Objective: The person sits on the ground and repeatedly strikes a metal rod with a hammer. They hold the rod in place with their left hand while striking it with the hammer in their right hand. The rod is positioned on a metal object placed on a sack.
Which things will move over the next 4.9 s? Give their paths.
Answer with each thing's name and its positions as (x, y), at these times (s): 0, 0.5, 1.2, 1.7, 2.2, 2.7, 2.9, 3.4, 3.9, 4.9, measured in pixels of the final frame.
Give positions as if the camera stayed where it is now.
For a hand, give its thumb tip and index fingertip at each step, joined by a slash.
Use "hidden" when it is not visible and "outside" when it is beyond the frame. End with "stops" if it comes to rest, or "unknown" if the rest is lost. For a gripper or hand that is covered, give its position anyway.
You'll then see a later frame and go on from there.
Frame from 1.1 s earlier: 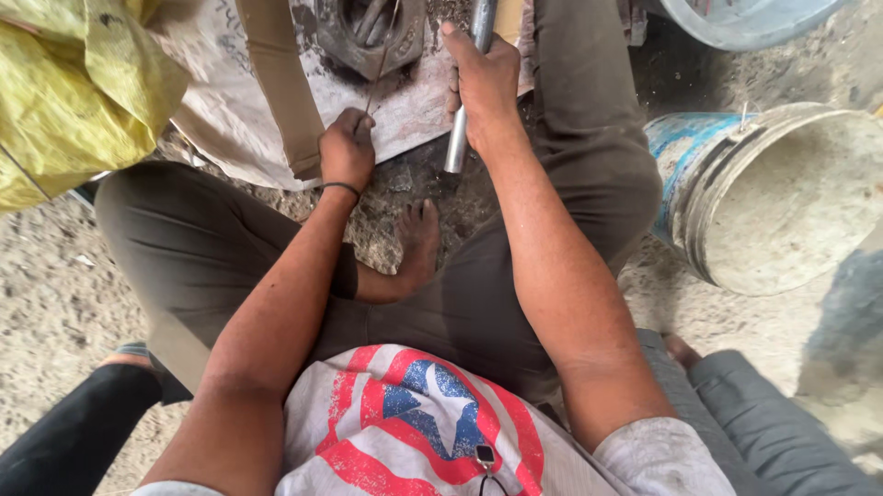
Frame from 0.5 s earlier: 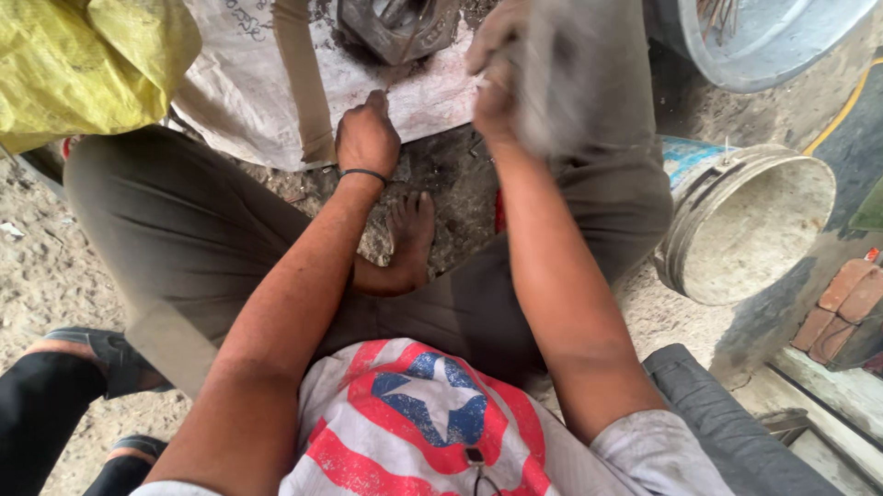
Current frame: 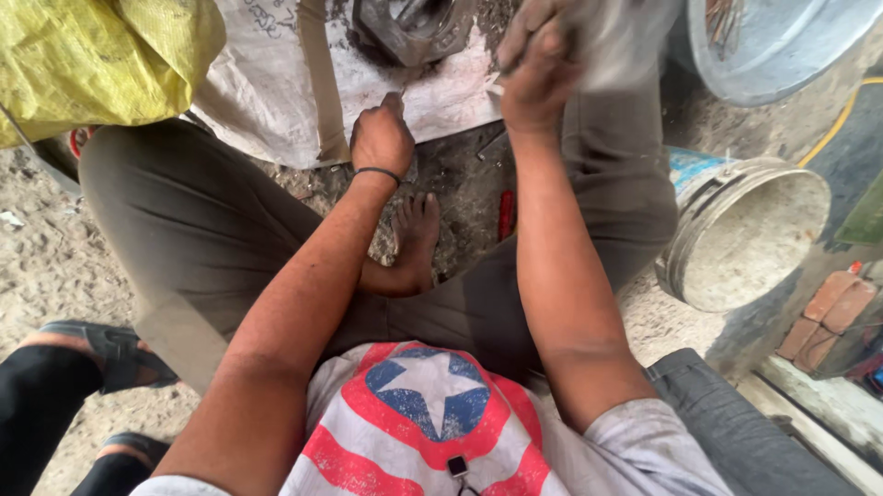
hammer with steel handle: (577, 48) (577, 35) (519, 42) (544, 27) (532, 33) (515, 32) (496, 42) (557, 43) (521, 69) (477, 49)
thin rusty metal rod: (404, 79) (407, 80) (406, 83) (408, 83) (407, 88) (406, 87) (406, 86) (410, 64) (415, 63) (406, 59)
left hand: (392, 116)/(397, 105) (395, 111)/(397, 108) (396, 110)/(397, 112) (398, 114)/(399, 113) (397, 114)/(398, 113) (396, 113)/(398, 112) (395, 116)/(398, 113) (393, 99)/(389, 97) (398, 98)/(394, 93) (388, 92)/(385, 85)
right hand: (529, 25)/(502, 46) (547, 10)/(518, 43) (492, 10)/(481, 38) (532, 16)/(499, 45) (533, 7)/(504, 47) outside/(494, 45) (490, 6)/(478, 56) (586, 20)/(549, 63) (556, 47)/(527, 81) (476, 26)/(463, 35)

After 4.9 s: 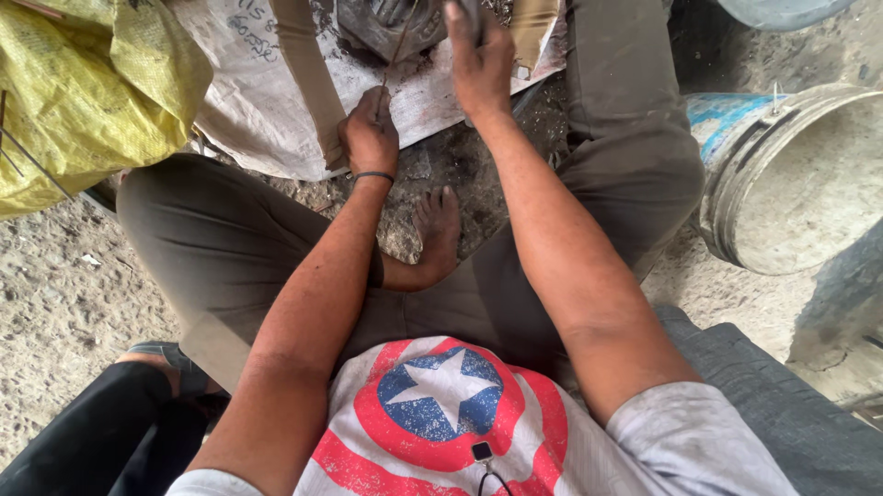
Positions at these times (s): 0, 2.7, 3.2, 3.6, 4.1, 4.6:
hammer with steel handle: (472, 28) hidden (501, 114) (447, 103) outside (464, 59)
left hand: (385, 88)/(381, 83) (399, 172)/(395, 169) (436, 124)/(431, 121) unknown

